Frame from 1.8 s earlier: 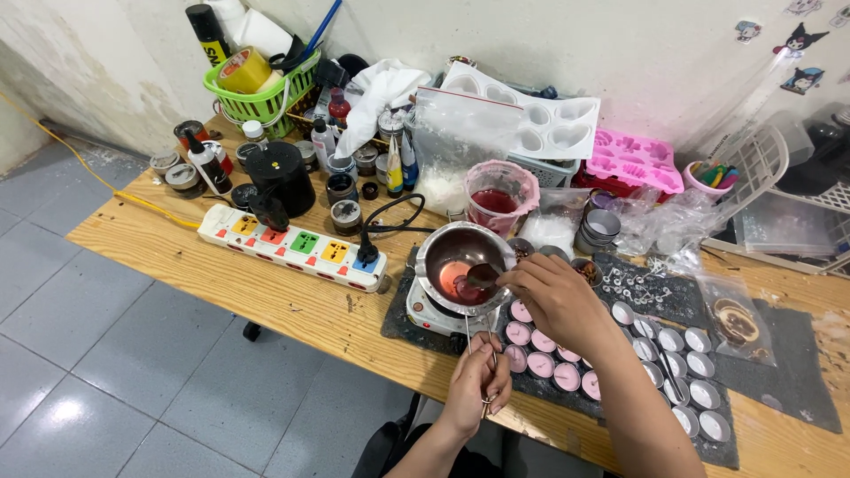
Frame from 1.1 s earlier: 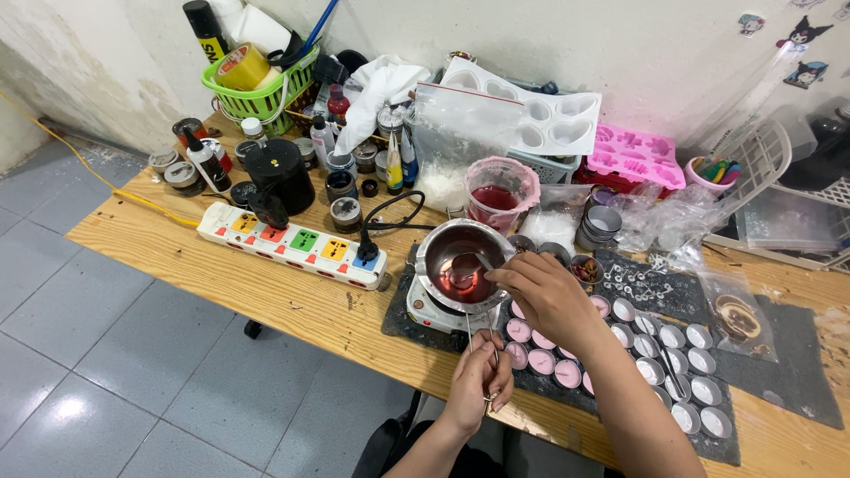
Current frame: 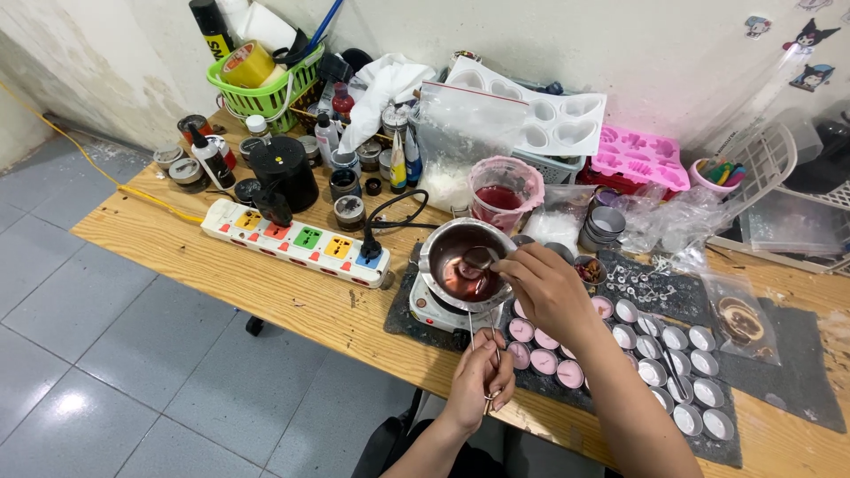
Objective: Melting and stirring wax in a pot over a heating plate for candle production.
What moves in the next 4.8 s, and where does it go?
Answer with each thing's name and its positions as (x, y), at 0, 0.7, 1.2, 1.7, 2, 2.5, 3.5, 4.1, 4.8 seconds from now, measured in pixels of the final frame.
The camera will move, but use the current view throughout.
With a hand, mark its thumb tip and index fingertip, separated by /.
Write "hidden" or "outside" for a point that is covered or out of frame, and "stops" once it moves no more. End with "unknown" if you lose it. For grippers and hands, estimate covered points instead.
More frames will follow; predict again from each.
metal spoon: (489, 264) (501, 250) (491, 276) (500, 266) (486, 266) (485, 265) (487, 256) (489, 259) (501, 264)
right hand: (504, 275)/(497, 265) (522, 278)/(510, 262) (514, 293)/(499, 280) (512, 265)/(511, 263) (502, 288)/(493, 275) (500, 276)/(495, 270) (498, 262)/(495, 253) (501, 280)/(494, 269) (512, 254)/(505, 255)

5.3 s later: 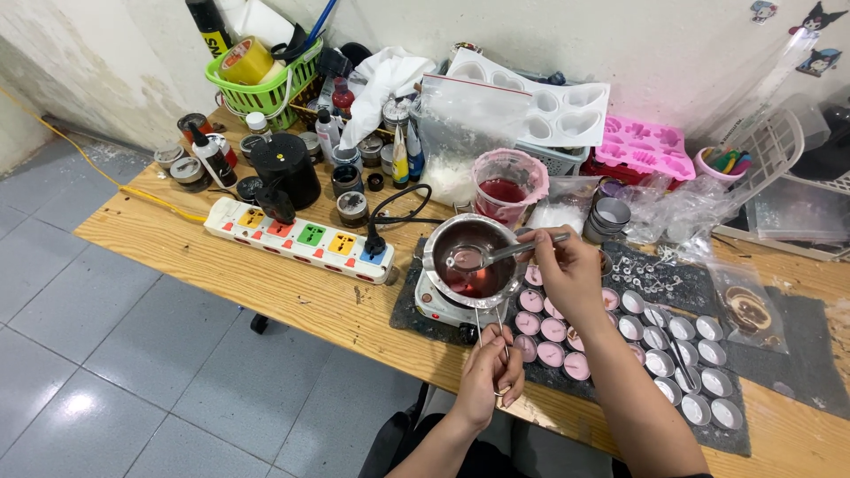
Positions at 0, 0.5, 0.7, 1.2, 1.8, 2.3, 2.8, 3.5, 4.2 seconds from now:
metal spoon: (507, 251) (494, 280) (491, 286) (495, 294) (498, 297) (514, 287) (523, 284) (701, 284) (713, 268)
right hand: (539, 234)/(523, 236) (511, 287)/(501, 277) (511, 307)/(499, 293) (511, 329)/(506, 313) (521, 331)/(515, 319) (544, 285)/(533, 282) (561, 277)/(544, 276) (755, 289)/(730, 287) (707, 277)/(708, 268)

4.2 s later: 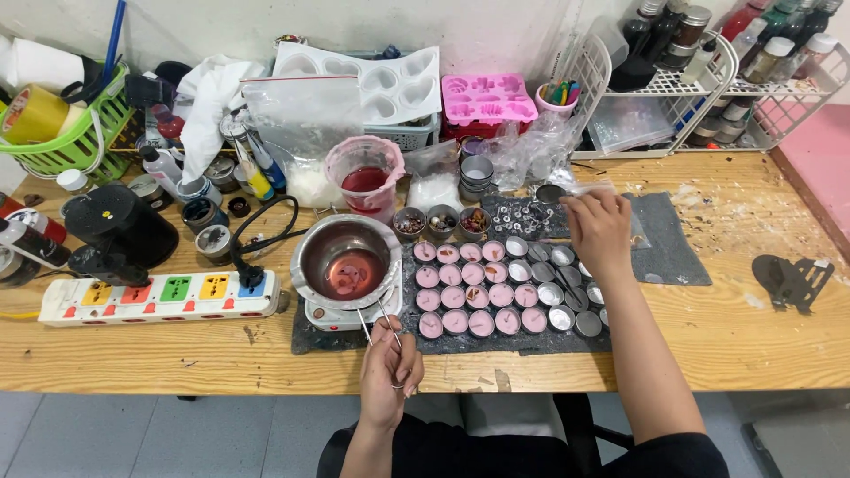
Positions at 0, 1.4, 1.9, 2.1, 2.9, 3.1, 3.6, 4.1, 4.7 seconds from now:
metal spoon: (567, 199) (376, 278) (388, 281) (394, 264) (394, 276) (397, 259) (392, 277) stops
metal tweezers: (567, 287) (567, 287) (567, 287) (567, 287) (567, 287) (567, 287) (567, 287) (558, 271) (580, 240)
left hand: (385, 329)/(404, 328) (397, 338)/(415, 340) (398, 339)/(414, 342) (397, 338)/(412, 343) (396, 340)/(412, 344) (394, 340)/(412, 344) (386, 341)/(407, 341) (388, 336)/(412, 333) (392, 335)/(416, 332)
right hand: (565, 209)/(563, 201) (388, 286)/(373, 276) (391, 272)/(388, 268) (405, 251)/(396, 254) (400, 257)/(395, 261) (409, 247)/(397, 249) (407, 270)/(400, 247) (558, 271)/(571, 267) (585, 253)/(586, 245)

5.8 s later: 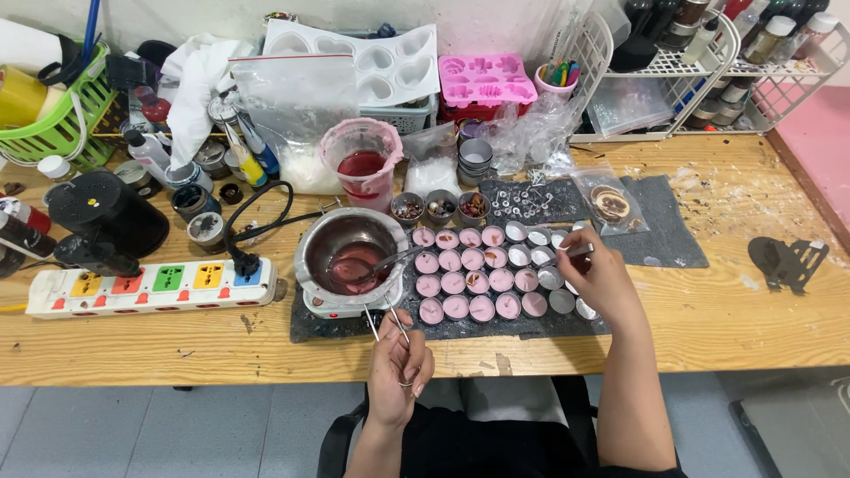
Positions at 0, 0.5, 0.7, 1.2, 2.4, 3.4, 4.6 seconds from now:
metal tweezers: (563, 258) (582, 255) (546, 244) (353, 264) (528, 291) (511, 298) hidden
pink tealight candle: (526, 280) (530, 264) (471, 243) (345, 274) (348, 279) (341, 280) (347, 270)
left hand: (390, 328)/(414, 324) (390, 331)/(414, 327) (394, 332)/(416, 330) (395, 336)/(415, 334) (399, 334)/(419, 334) (406, 337)/(428, 334) (407, 335)/(427, 332)
right hand: (559, 255)/(568, 247) (574, 256)/(580, 242) (543, 237)/(556, 223) (354, 270)/(348, 251) (519, 288)/(534, 291) (393, 256)/(385, 248) (401, 287)/(380, 273)

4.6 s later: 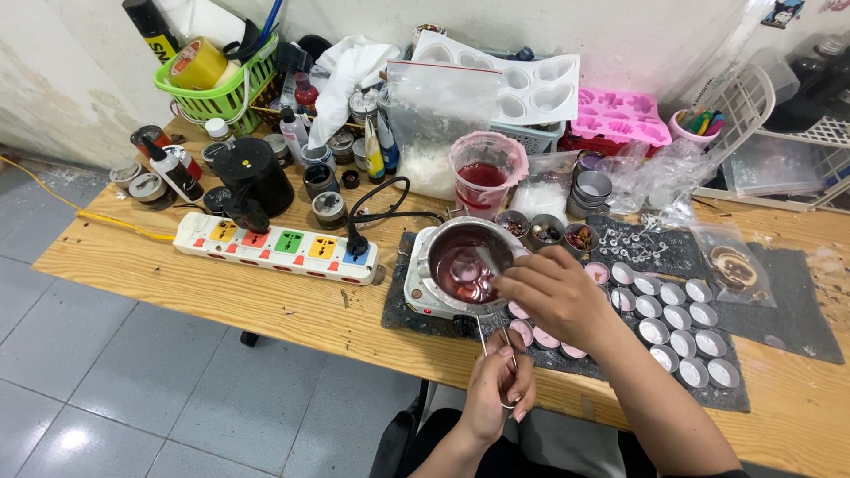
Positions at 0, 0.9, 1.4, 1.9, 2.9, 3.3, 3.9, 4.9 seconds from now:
metal spoon: (487, 263) (510, 258) (499, 250) (490, 264) (487, 264) (489, 263) (500, 274) (486, 278)
pink tealight candle: (464, 270) (455, 270) (455, 271) (466, 277) (465, 269) (468, 272) (466, 288) (460, 288)
right hand: (510, 298)/(497, 280) (546, 240)/(534, 241) (516, 268)/(512, 259) (514, 294)/(499, 279) (513, 299)/(495, 280) (510, 294)/(498, 277) (519, 286)/(511, 275) (510, 288)/(497, 277)

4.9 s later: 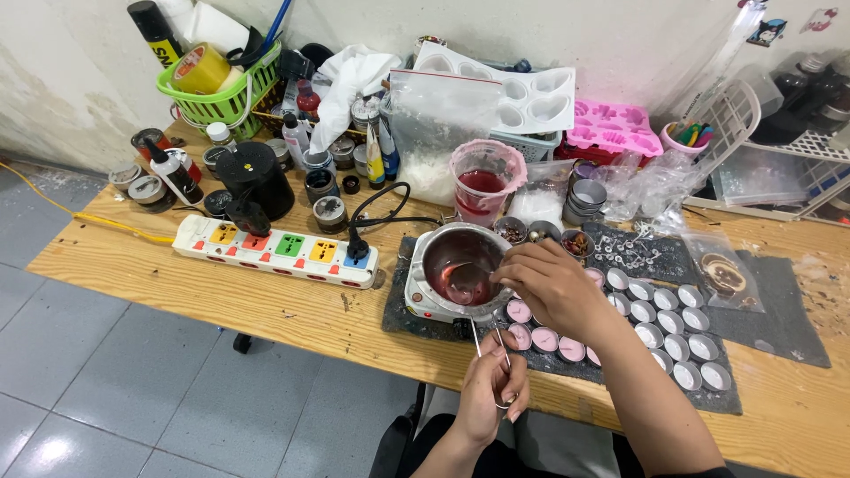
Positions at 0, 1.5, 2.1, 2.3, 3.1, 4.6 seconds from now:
metal spoon: (486, 278) (484, 260) (502, 278) (508, 278) (514, 284) (491, 264)
pink tealight candle: (461, 287) (470, 271) (474, 286) (472, 289) (472, 291) (467, 273)
right hand: (509, 287)/(497, 276) (497, 284)/(491, 272) (525, 310)/(520, 295) (543, 302)/(535, 294) (556, 322)/(548, 307) (510, 298)/(499, 280)

